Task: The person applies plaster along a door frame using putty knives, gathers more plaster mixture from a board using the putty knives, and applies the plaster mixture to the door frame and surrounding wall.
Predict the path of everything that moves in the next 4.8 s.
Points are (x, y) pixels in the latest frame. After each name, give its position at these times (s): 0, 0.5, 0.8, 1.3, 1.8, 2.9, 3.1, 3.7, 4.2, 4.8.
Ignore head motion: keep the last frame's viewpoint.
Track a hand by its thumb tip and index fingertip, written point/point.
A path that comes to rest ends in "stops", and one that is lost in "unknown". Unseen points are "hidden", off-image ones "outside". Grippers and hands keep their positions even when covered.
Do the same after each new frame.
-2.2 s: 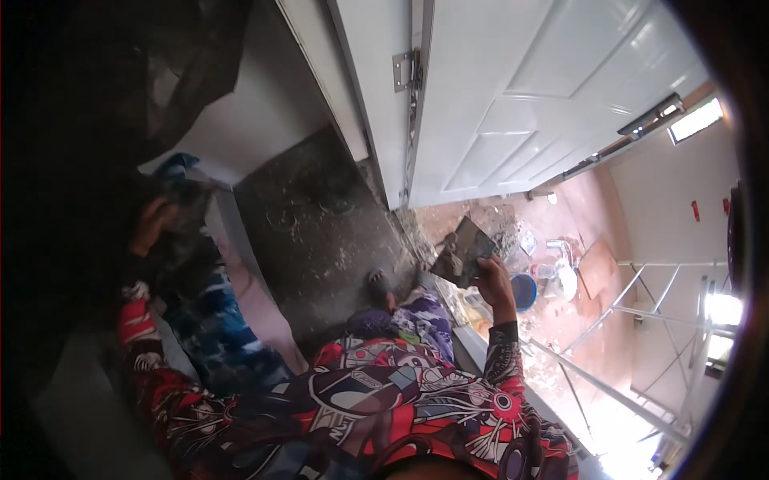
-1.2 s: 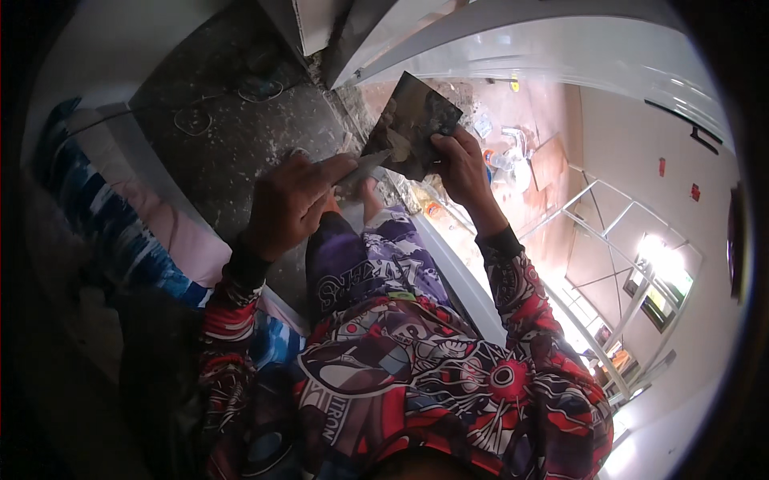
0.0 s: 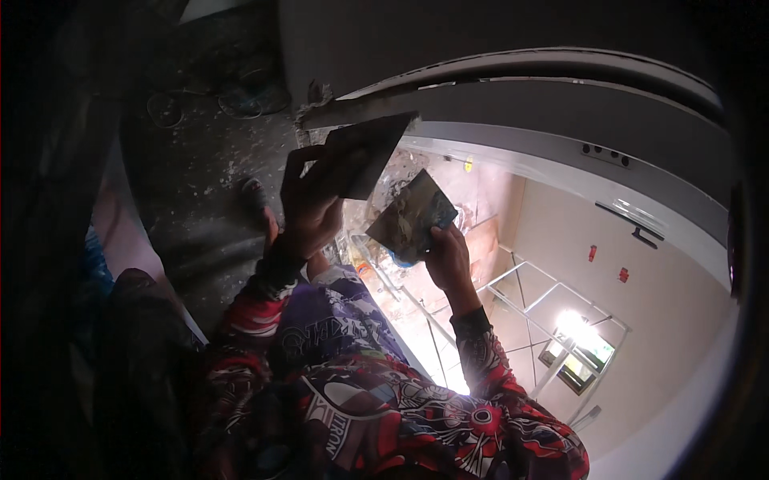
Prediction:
wide metal putty knife with blue patch: (367, 154) (365, 116) (372, 113) (352, 133) (359, 126) (315, 171) (310, 171) (357, 143) (345, 235) (355, 245)
wide plaster-covered putty knife: (411, 216) (411, 222) (406, 223) (403, 222) (403, 222) (389, 200) (388, 197) (409, 209) (394, 195) (386, 193)
left hand: (343, 181)/(362, 152) (361, 143)/(370, 120) (370, 134)/(382, 115) (333, 162)/(341, 135) (360, 151)/(370, 125) (306, 186)/(305, 177) (302, 193)/(292, 176) (346, 166)/(343, 149) (322, 250)/(341, 229) (336, 257)/(351, 239)
right hand: (433, 230)/(425, 214) (430, 234)/(421, 221) (428, 234)/(418, 221) (425, 235)/(416, 221) (424, 234)/(415, 219) (410, 214)/(403, 201) (410, 209)/(401, 196) (427, 221)/(419, 206) (416, 213)/(407, 196) (407, 208)/(395, 198)

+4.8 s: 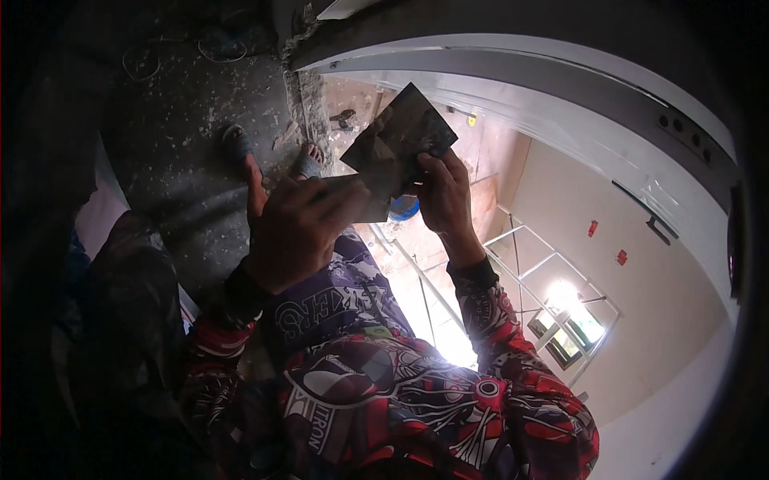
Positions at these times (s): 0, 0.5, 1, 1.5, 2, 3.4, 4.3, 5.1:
wide metal putty knife with blue patch: (361, 198) (353, 96) (400, 45) (398, 40) (379, 52) (329, 64) (368, 176) (378, 50)
wide plaster-covered putty knife: (400, 136) (417, 146) (429, 157) (423, 160) (423, 166) (415, 155) (409, 126) (416, 150)
left hand: (336, 212)/(356, 190) (315, 137)/(333, 107) (390, 83)/(404, 46) (391, 79)/(414, 45) (400, 98)/(414, 60) (326, 96)/(348, 62) (343, 193)/(373, 169) (346, 92)/(370, 50)
right hand: (426, 156)/(410, 143) (439, 166)/(429, 155) (440, 180)/(436, 162) (436, 182)/(433, 161) (436, 180)/(431, 160) (439, 172)/(432, 156) (432, 144)/(421, 126) (438, 167)/(424, 155)

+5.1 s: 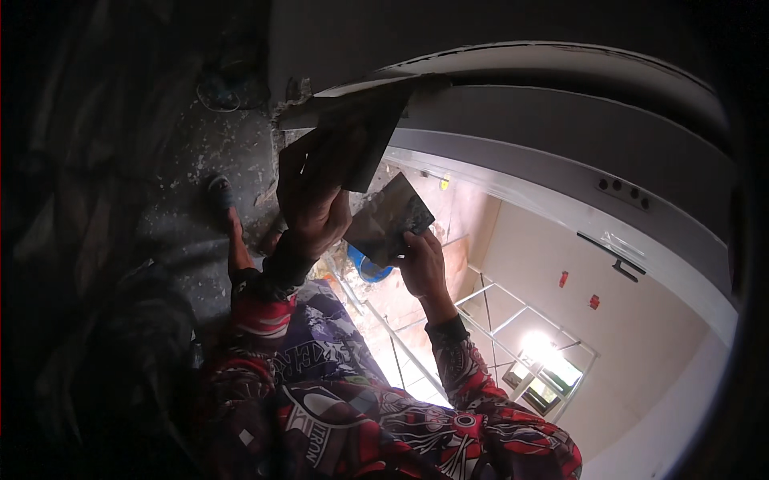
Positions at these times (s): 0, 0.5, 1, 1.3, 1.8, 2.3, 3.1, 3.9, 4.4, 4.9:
wide metal putty knife with blue patch: (364, 134) (373, 130) (338, 141) (372, 134) (338, 134) (318, 133) (354, 130) (364, 129) (400, 123) (333, 128)
wide plaster-covered putty knife: (389, 218) (394, 225) (382, 224) (398, 232) (385, 222) (381, 222) (384, 224) (383, 226) (392, 228) (377, 221)
left hand: (334, 168)/(358, 135) (371, 154)/(387, 127) (328, 175)/(347, 141) (392, 175)/(409, 144) (350, 170)/(377, 135) (318, 162)/(340, 134) (344, 149)/(355, 118) (343, 150)/(352, 128) (371, 159)/(391, 136) (324, 144)/(328, 122)

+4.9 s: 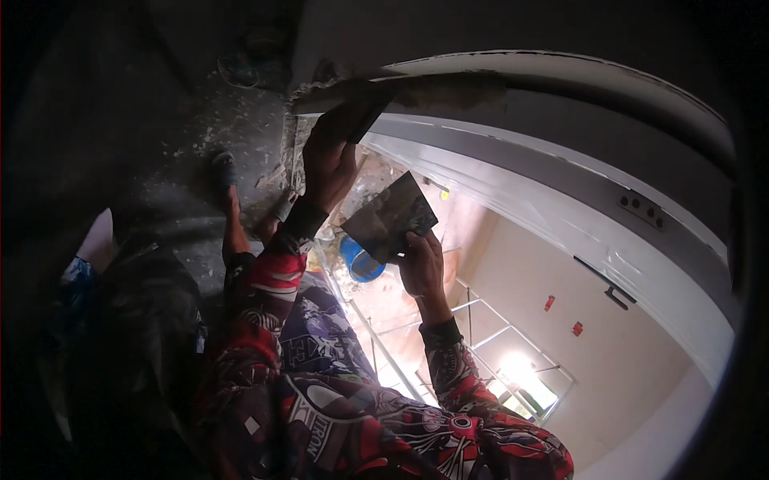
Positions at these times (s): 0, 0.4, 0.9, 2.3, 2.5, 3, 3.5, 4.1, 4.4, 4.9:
wide metal putty knife with blue patch: (367, 115) (379, 116) (395, 109) (332, 201) (306, 187) (360, 193) (328, 216) (343, 225) (396, 170) (427, 103)
wide plaster-covered putty knife: (389, 217) (389, 221) (394, 221) (395, 186) (401, 188) (397, 213) (392, 201) (396, 193) (390, 209) (386, 235)
left hand: (353, 130)/(363, 108) (367, 127)/(372, 106) (377, 132)/(392, 105) (311, 214)/(319, 198) (299, 200)/(298, 188) (345, 192)/(361, 182) (320, 213)/(322, 203) (336, 213)/(348, 206) (381, 179)/(385, 166) (397, 129)/(421, 106)
right hand: (411, 233)/(403, 219) (412, 238)/(404, 221) (412, 237)/(406, 222) (414, 207)/(405, 188) (419, 209)/(409, 192) (424, 215)/(414, 194) (408, 212)/(410, 201) (404, 217)/(404, 206) (403, 230)/(405, 211) (408, 242)/(396, 227)

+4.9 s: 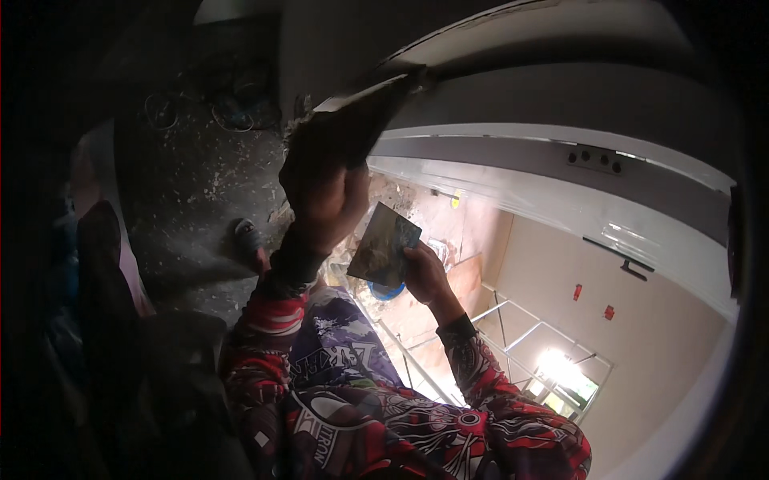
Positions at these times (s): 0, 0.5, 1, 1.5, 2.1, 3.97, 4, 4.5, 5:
wide metal putty knife with blue patch: (373, 114) (359, 163) (312, 189) (337, 174) (272, 254) (284, 267) (286, 267) (315, 288) (296, 222)
wide plaster-covered putty knife: (384, 245) (382, 263) (372, 255) (373, 257) (339, 261) (343, 227) (344, 227) (341, 230) (363, 243)
left hand: (352, 143)/(366, 117) (355, 189)/(360, 162) (321, 205)/(327, 180) (317, 208)/(320, 183) (263, 272)/(267, 253) (279, 283)/(278, 265) (281, 285)/(280, 265) (304, 300)/(318, 275) (296, 255)/(298, 218)
right hand: (407, 248)/(394, 236) (396, 255)/(385, 245) (393, 256)/(382, 244) (395, 260)/(385, 251) (361, 265)/(351, 256) (367, 240)/(355, 227) (367, 239)/(355, 226) (362, 241)/(352, 230) (384, 252)/(375, 241)

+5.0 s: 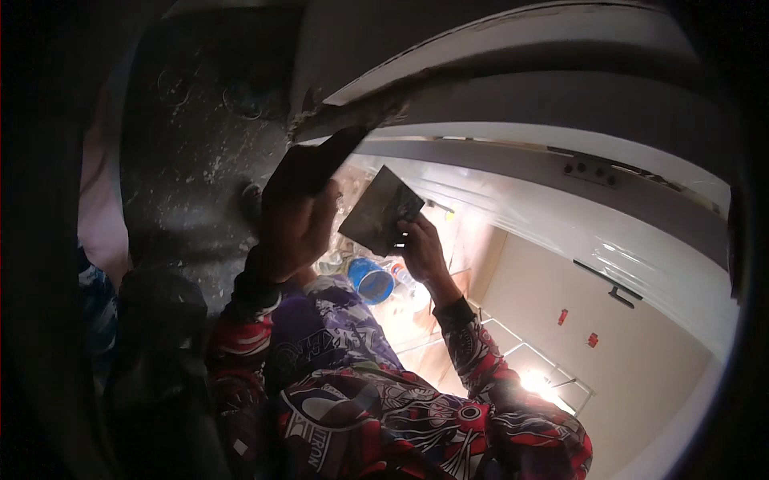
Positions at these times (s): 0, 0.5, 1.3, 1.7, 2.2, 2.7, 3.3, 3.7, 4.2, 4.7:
wide metal putty knife with blue patch: (342, 146) (414, 123) (388, 121) (429, 121) (373, 131) (327, 135) (300, 187) (327, 221) (410, 136) (390, 136)
wide plaster-covered putty knife: (381, 211) (401, 223) (387, 221) (391, 256) (393, 225) (380, 222) (352, 205) (373, 197) (414, 233) (408, 229)
left hand: (331, 185)/(349, 140) (390, 169)/(408, 126) (363, 161)/(387, 125) (423, 172)/(468, 131) (378, 164)/(409, 131) (331, 163)/(352, 138) (295, 206)/(295, 191) (298, 237)/(309, 213) (417, 171)/(446, 133) (401, 172)/(432, 143)
right hand: (402, 223)/(393, 212) (408, 229)/(401, 219) (403, 231)/(394, 221) (404, 233)/(395, 223) (404, 234)/(397, 226) (401, 234)/(393, 224) (374, 219)/(364, 209) (392, 214)/(380, 194) (424, 230)/(411, 206) (420, 235)/(405, 211)

